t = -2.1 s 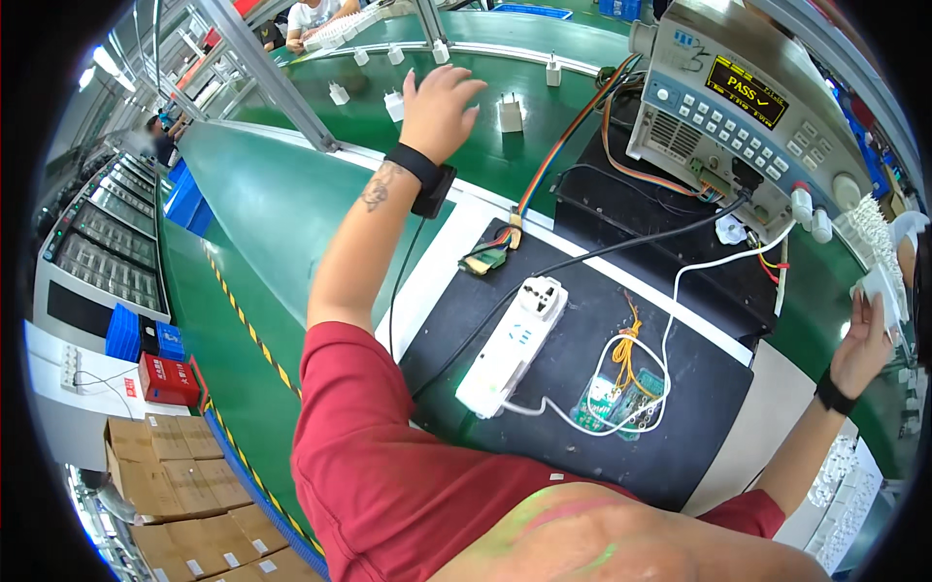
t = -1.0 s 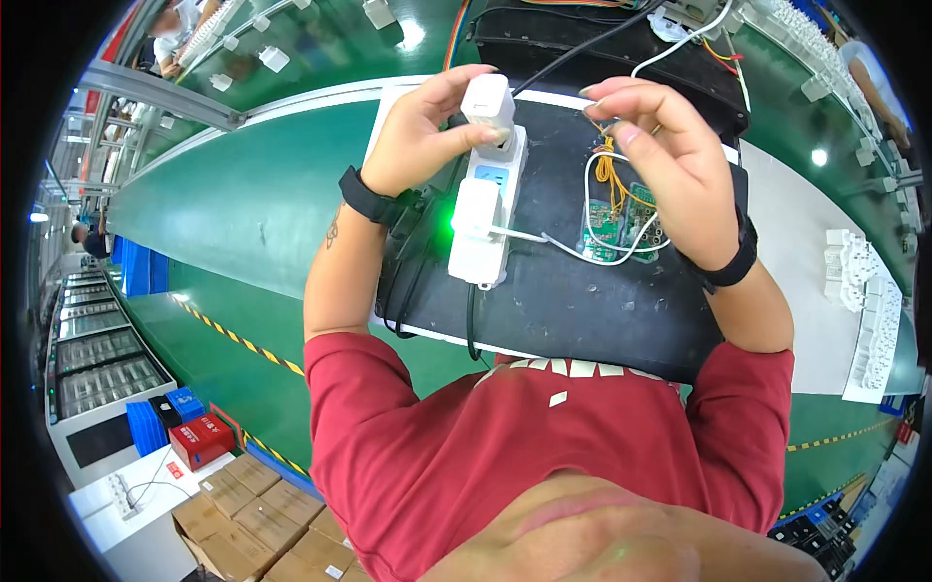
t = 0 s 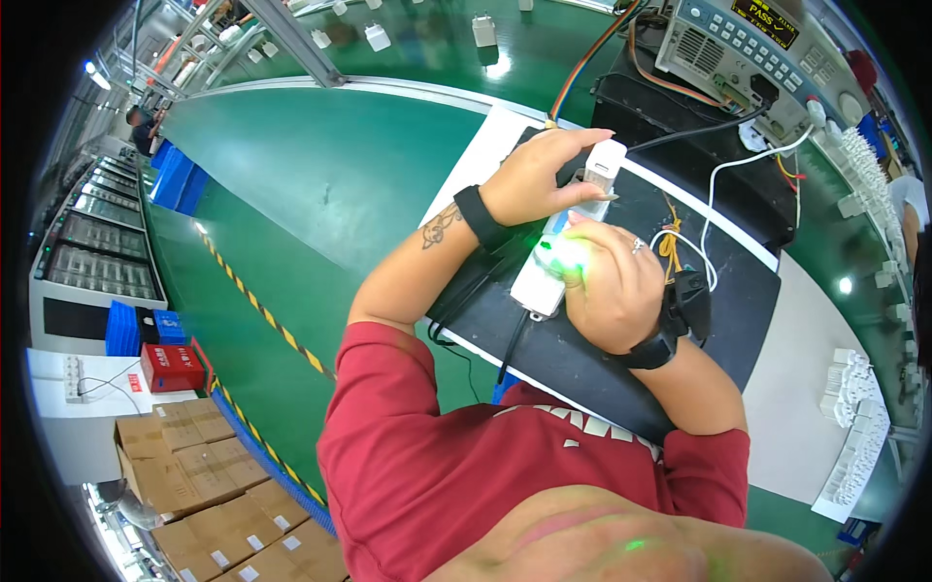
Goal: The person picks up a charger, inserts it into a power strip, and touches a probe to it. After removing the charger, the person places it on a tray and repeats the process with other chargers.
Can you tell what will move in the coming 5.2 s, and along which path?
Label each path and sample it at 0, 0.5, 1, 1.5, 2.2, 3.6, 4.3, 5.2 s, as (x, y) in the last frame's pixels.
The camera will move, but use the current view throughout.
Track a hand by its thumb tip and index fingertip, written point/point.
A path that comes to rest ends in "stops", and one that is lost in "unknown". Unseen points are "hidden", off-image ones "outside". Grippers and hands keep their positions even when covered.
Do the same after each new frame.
white USB charger: (562, 256) (562, 256) (562, 256) (562, 241) (561, 242) (524, 55) (615, 54) (615, 54)
white USB charger: hidden hidden hidden hidden hidden (812, 164) (838, 212) (507, 190)
green LED test probe with white cable: (562, 259) (559, 246) (558, 252) (638, 234) (613, 142) (617, 171) stops
left hand: (596, 196)/(608, 134) (593, 194)/(606, 133) (516, 272)/(574, 204) (553, 278)/(572, 178) (557, 286)/(588, 243) (523, 49)/(529, 49) (611, 60)/(616, 40) (482, 188)/(484, 138)
right hand: (572, 260)/(573, 242) (565, 253)/(574, 235) (556, 262)/(566, 246) (622, 225)/(619, 216) (608, 152)/(612, 140) (804, 170)/(822, 176) (826, 213)/(855, 208) (732, 205)/(742, 171)

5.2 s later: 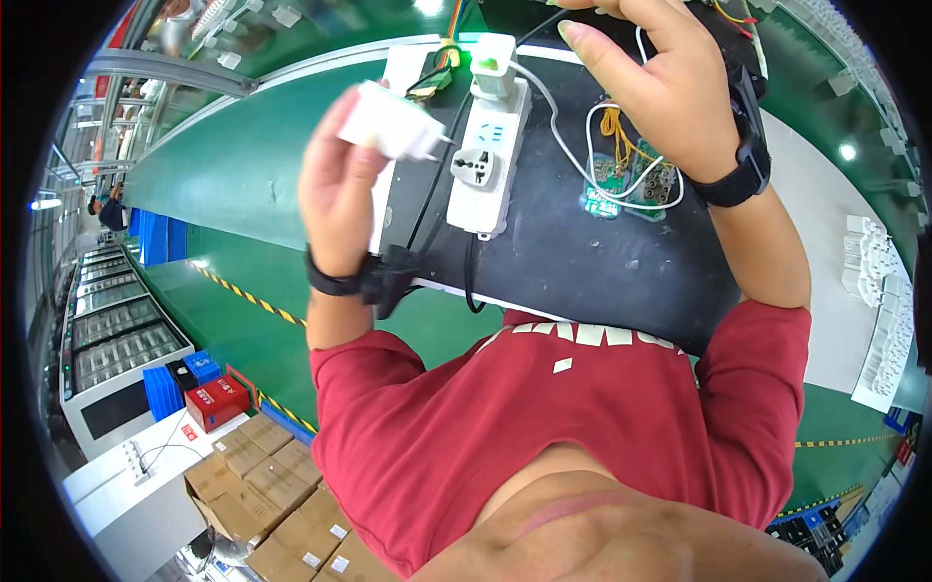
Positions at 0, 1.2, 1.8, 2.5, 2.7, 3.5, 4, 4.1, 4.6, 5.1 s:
white USB charger: (494, 65) (494, 65) (482, 82) (497, 62) stops
white USB charger: (390, 124) (482, 153) (478, 149) (475, 152) (473, 147) (481, 149) (478, 152) (473, 159) (475, 154) (484, 154)
green LED test probe with white cable: (488, 63) (482, 58) (464, 62) (466, 131) (463, 157) (466, 159) (446, 177) (449, 176) (461, 172) (468, 159)
left hand: (361, 133)/(350, 87) (487, 187)/(488, 125) (488, 191)/(489, 126) (493, 177)/(488, 130) (491, 174)/(486, 127) (494, 170)/(486, 126) (490, 171)/(488, 126) (493, 173)/(486, 128) (491, 171)/(479, 130) (498, 179)/(489, 130)
right hand: (601, 36)/outside (496, 71)/(496, 55) (491, 73)/(487, 69) (477, 143)/(484, 128) (480, 154)/(484, 146) (486, 155)/(493, 147) (477, 167)/(490, 160) (476, 168)/(489, 160) (479, 166)/(498, 159) (500, 158)/(522, 150)

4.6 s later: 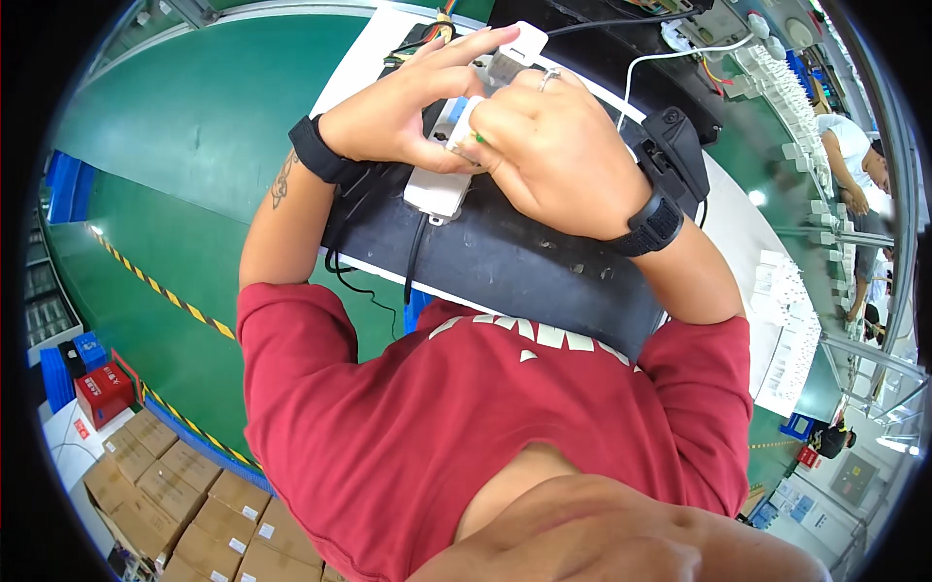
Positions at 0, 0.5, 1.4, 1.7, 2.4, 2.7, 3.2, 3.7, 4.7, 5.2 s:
white USB charger: (520, 48) (520, 50) (515, 50) (497, 29) outside outside outside outside hidden hidden
white USB charger: hidden hidden hidden hidden hidden hidden (540, 37) (498, 13) (509, 43) (517, 44)
green LED test probe with white cable: (478, 140) (491, 128) (459, 129) stops
left hand: (468, 154)/(473, 108) (474, 163)/(484, 111) (480, 89)/(504, 17) (499, 63)/outside outside outside outside (472, 22)/(494, 1) (487, 41)/(513, 17) (493, 75)/(515, 41)
right hand: (477, 142)/(498, 140) (501, 139)/(524, 138) (528, 169)/(545, 142) (661, 144)/(657, 142) (711, 80)/(726, 73) (717, 69)/(724, 69) (577, 55)/(557, 26) (526, 24)/(490, 32) (525, 50)/(512, 50) (573, 70)/(554, 47)

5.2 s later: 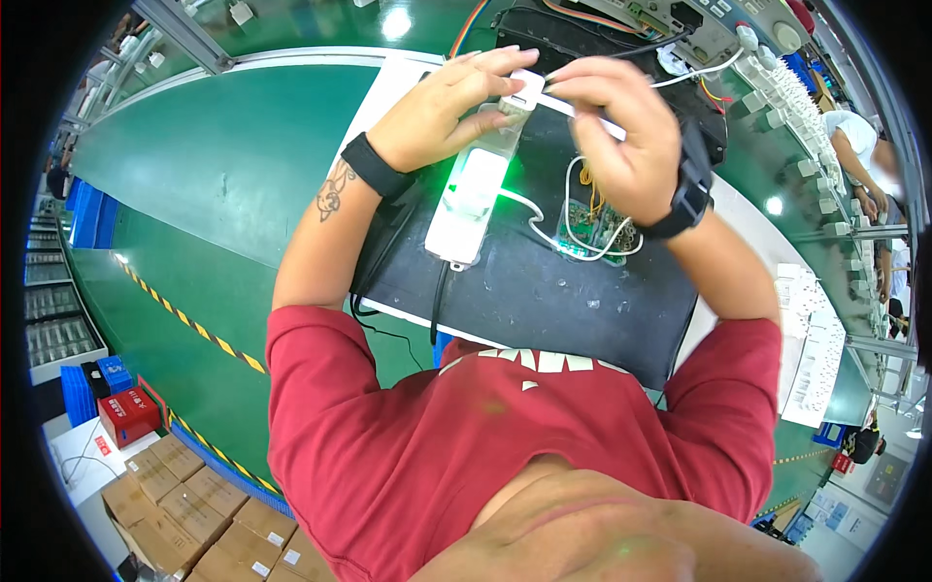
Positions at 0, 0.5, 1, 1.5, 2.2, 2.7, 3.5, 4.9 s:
white USB charger: (521, 92) (524, 95) (518, 96) (523, 104) (509, 110) stops
green LED test probe with white cable: (467, 188) (473, 194) (485, 191) (491, 170) (508, 119) (521, 83) (522, 81) (532, 88)
left hand: (502, 124)/(519, 88) (462, 156)/(530, 102) (485, 172)/(522, 97) (467, 210)/(536, 83) (468, 213)/(523, 62) (449, 144)/(515, 55) (507, 119)/(519, 53) (505, 121)/(521, 61)
right hand: (574, 119)/(554, 98) (469, 210)/(476, 186) (477, 191)/(493, 176) (486, 172)/(498, 162) (573, 76)/(563, 70) (526, 76)/(530, 61) (527, 86)/(536, 79) (514, 82)/(531, 82)

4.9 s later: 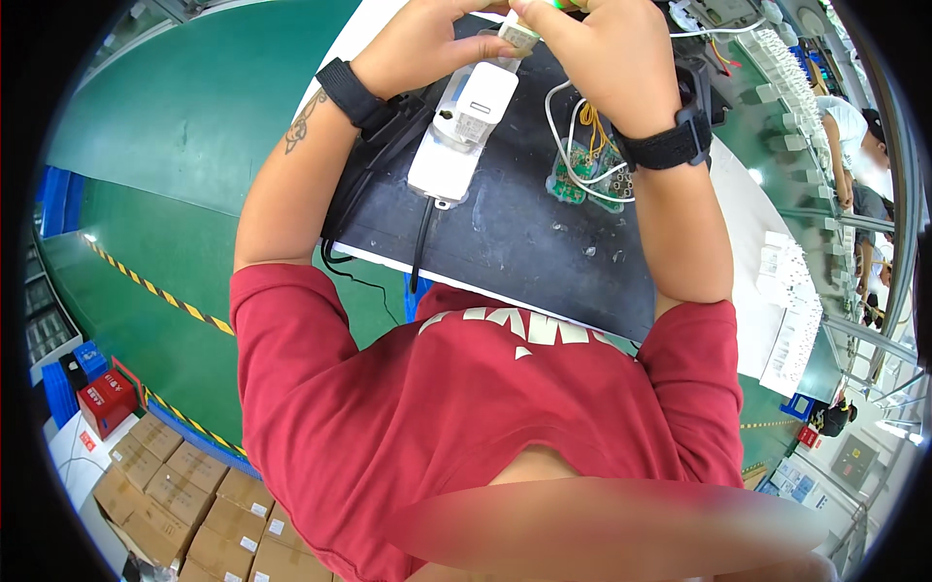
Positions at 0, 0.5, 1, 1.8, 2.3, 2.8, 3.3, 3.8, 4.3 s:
white USB charger: (484, 99) (484, 99) outside outside outside stops
white USB charger: hidden hidden hidden (750, 73) (789, 103) (677, 145) (468, 88) (488, 95) (477, 98)
green LED test probe with white cable: (555, 4) (537, 14) stops
left hand: (506, 47)/outside (464, 54)/outside (383, 22)/outside outside outside (497, 79)/outside (455, 109)/(440, 41) (477, 145)/(477, 64) (469, 155)/(481, 88)
right hand: outside/(550, 2) outside (764, 103)/(756, 82) (736, 68)/(767, 85) (773, 100)/(782, 90) (627, 114)/(664, 78) (655, 71)/(664, 13) (507, 37)/(527, 11) (516, 15)/(530, 6)

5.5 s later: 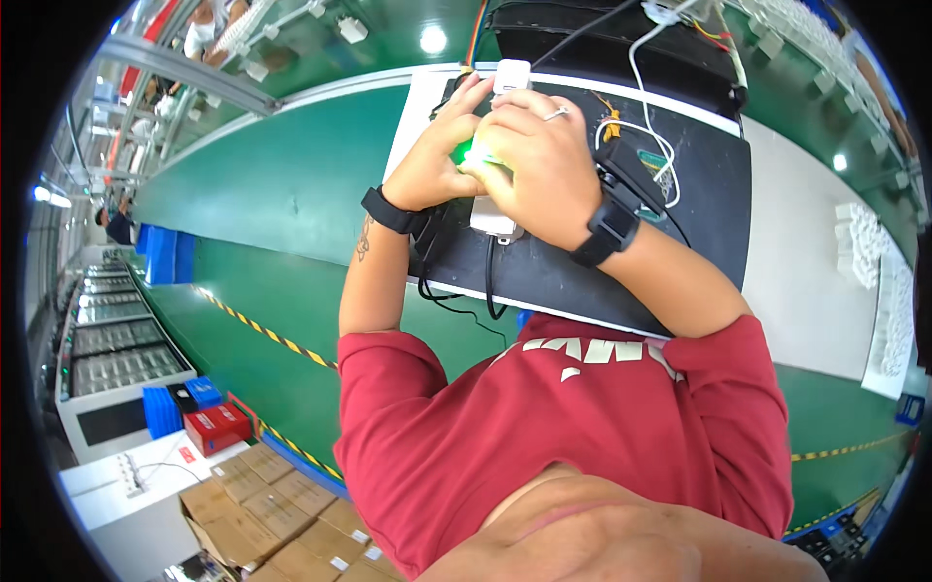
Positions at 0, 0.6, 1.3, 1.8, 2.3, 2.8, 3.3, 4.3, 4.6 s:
white USB charger: (511, 79) (487, 54) (440, 15) (394, 12) stops
white USB charger: hidden hidden hidden (778, 36) outside (475, 52) (506, 72) (510, 87) (510, 87)
green LED test probe with white cable: (470, 154) (482, 158) (482, 158) (482, 158) (482, 158) (482, 158) (482, 158) (506, 51) (512, 50)
left hand: (502, 185)/(503, 129) (494, 85)/(499, 46) (435, 12)/(442, 7) (393, 14)/outside outside (472, 66)/(469, 26) (481, 94)/(484, 50) (508, 195)/(487, 119) (506, 198)/(495, 127)
right hand: (485, 165)/(486, 145) (761, 129)/(771, 87) (779, 72)/(790, 73) (766, 36)/(779, 44) outside (567, 67)/(554, 34) (506, 150)/(492, 118) (499, 73)/(502, 64) (503, 60)/(513, 57)

